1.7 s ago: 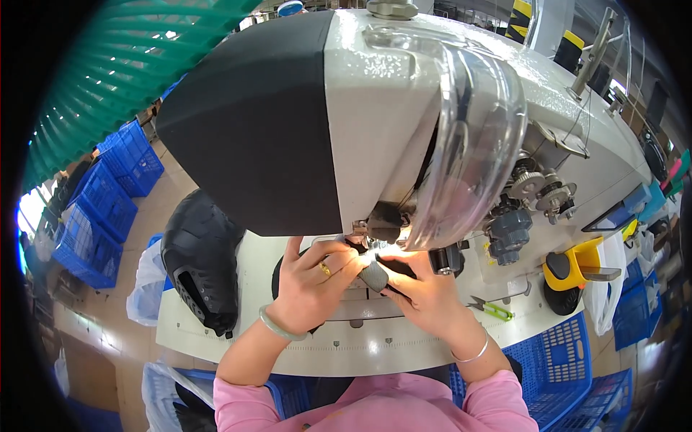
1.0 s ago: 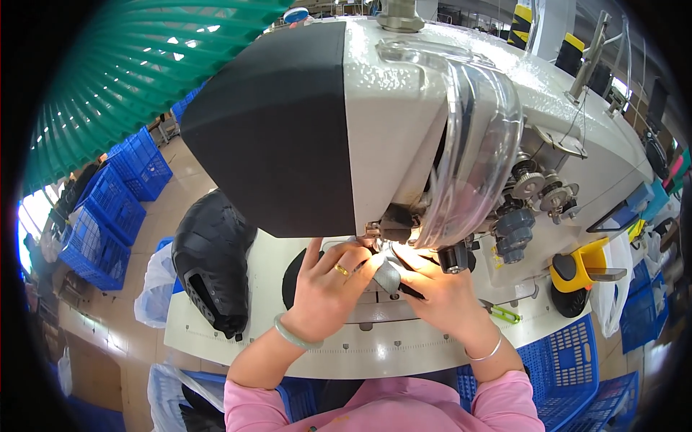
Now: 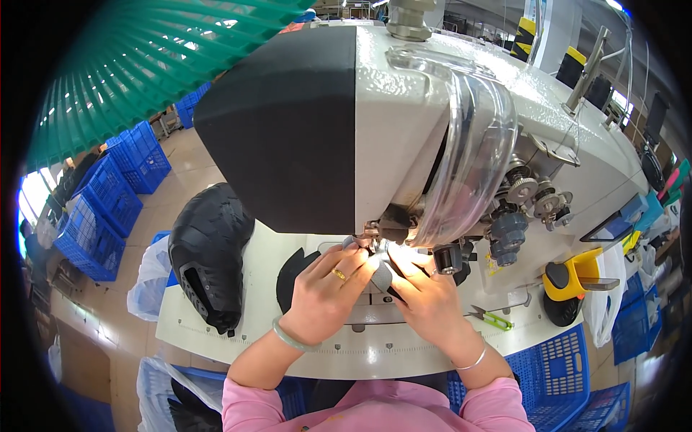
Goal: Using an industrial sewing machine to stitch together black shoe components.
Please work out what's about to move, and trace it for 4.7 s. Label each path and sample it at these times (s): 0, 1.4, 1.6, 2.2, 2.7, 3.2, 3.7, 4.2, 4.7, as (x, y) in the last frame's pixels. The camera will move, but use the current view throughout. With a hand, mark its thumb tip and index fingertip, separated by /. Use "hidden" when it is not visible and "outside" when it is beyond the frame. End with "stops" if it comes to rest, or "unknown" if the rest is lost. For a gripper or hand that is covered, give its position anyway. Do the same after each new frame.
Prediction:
black shoe upper with stitched toe cap: (394, 276) (404, 276) (402, 278) (409, 276) (408, 277) (408, 276) (403, 271) (397, 270) (399, 260)
left hand: (358, 280)/(370, 263) (357, 279)/(371, 265) (360, 276)/(367, 262) (354, 273)/(368, 260) (358, 264)/(364, 257) (353, 266)/(365, 257) (355, 262)/(364, 254) (355, 266)/(362, 254) (363, 269)/(367, 263)
right hand: (396, 294)/(387, 279) (398, 285)/(402, 266) (398, 283)/(402, 272) (391, 278)/(394, 249) (387, 281)/(390, 252) (385, 273)/(393, 248) (391, 265)/(408, 249) (390, 261)/(396, 254) (385, 259)/(388, 232)

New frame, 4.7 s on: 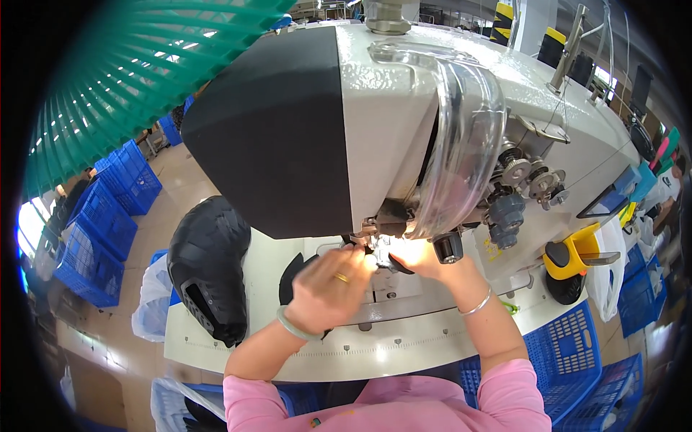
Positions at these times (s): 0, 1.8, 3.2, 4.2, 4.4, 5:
black shoe upper with stitched toe cap: (396, 255) hidden (391, 351) (385, 350) (376, 352) (366, 354)
left hand: (361, 268)/(364, 262) (252, 179)/(246, 163) (399, 311)/(397, 325) (371, 328)/(383, 319) (364, 330)/(371, 328) (345, 333)/(358, 329)
right hand: (382, 256)/(382, 229) (410, 244)/(403, 227) (401, 317)/(392, 323) (388, 298)/(388, 319) (376, 305)/(376, 319) (362, 310)/(363, 322)

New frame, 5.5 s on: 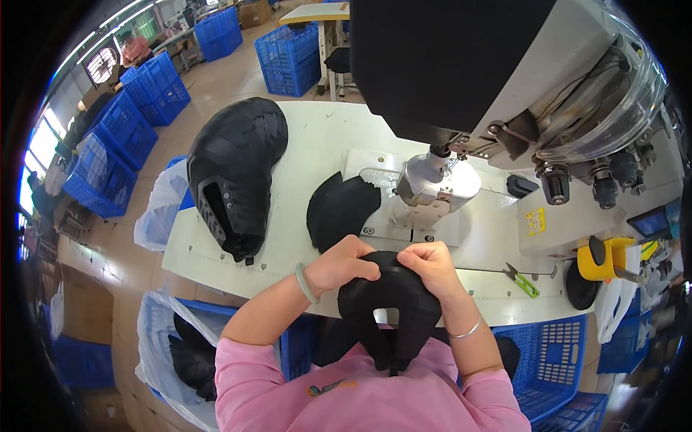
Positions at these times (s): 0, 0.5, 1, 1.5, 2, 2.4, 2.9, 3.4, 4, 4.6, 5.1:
black shoe upper with stitched toe cap: (389, 301) (303, 284) (227, 196) (232, 180) stops
black shoe upper without toe cap: hidden hidden hidden hidden hidden (604, 318) (455, 299) (432, 304) stops
left hand: (377, 274)/(375, 281) (281, 241)/(293, 230) (190, 162)/(189, 141) (247, 221)/(199, 176) (240, 197)/(201, 162) (253, 199)/(224, 160) (366, 214)/(351, 173) (356, 205)/(337, 175) (375, 216)/(378, 182) unknown
right hand: (395, 255)/(393, 264) (399, 295)/(379, 268) (438, 302)/(424, 291) (565, 298)/(559, 295) (591, 297)/(603, 290) (598, 337)/(606, 329) (499, 298)/(485, 286) (458, 302)/(451, 279) (450, 301)/(444, 275) stops

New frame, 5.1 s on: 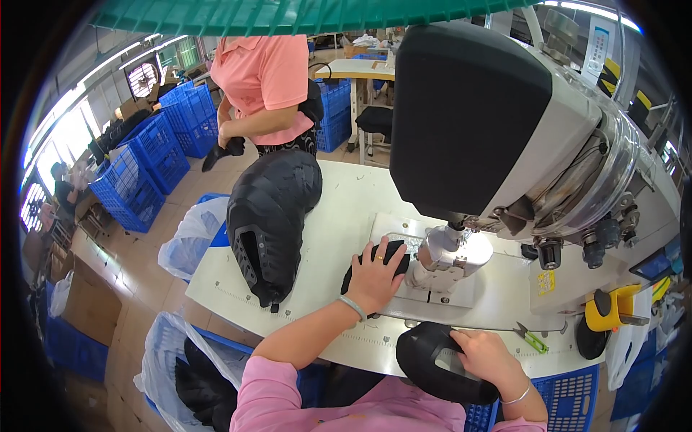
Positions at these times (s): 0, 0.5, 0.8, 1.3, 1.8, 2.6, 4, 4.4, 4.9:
black shoe upper without toe cap: (446, 364) (444, 363) (444, 363) (444, 363) (444, 363) (443, 356) (442, 362) (441, 362) (431, 366)
right hand: (461, 353)/(454, 336) (462, 351)/(454, 335) (461, 352)/(455, 334) (462, 354)/(454, 336) (461, 353)/(455, 336) (459, 351)/(456, 333) (460, 351)/(455, 334) (458, 355)/(456, 337) (445, 365)/(445, 345)

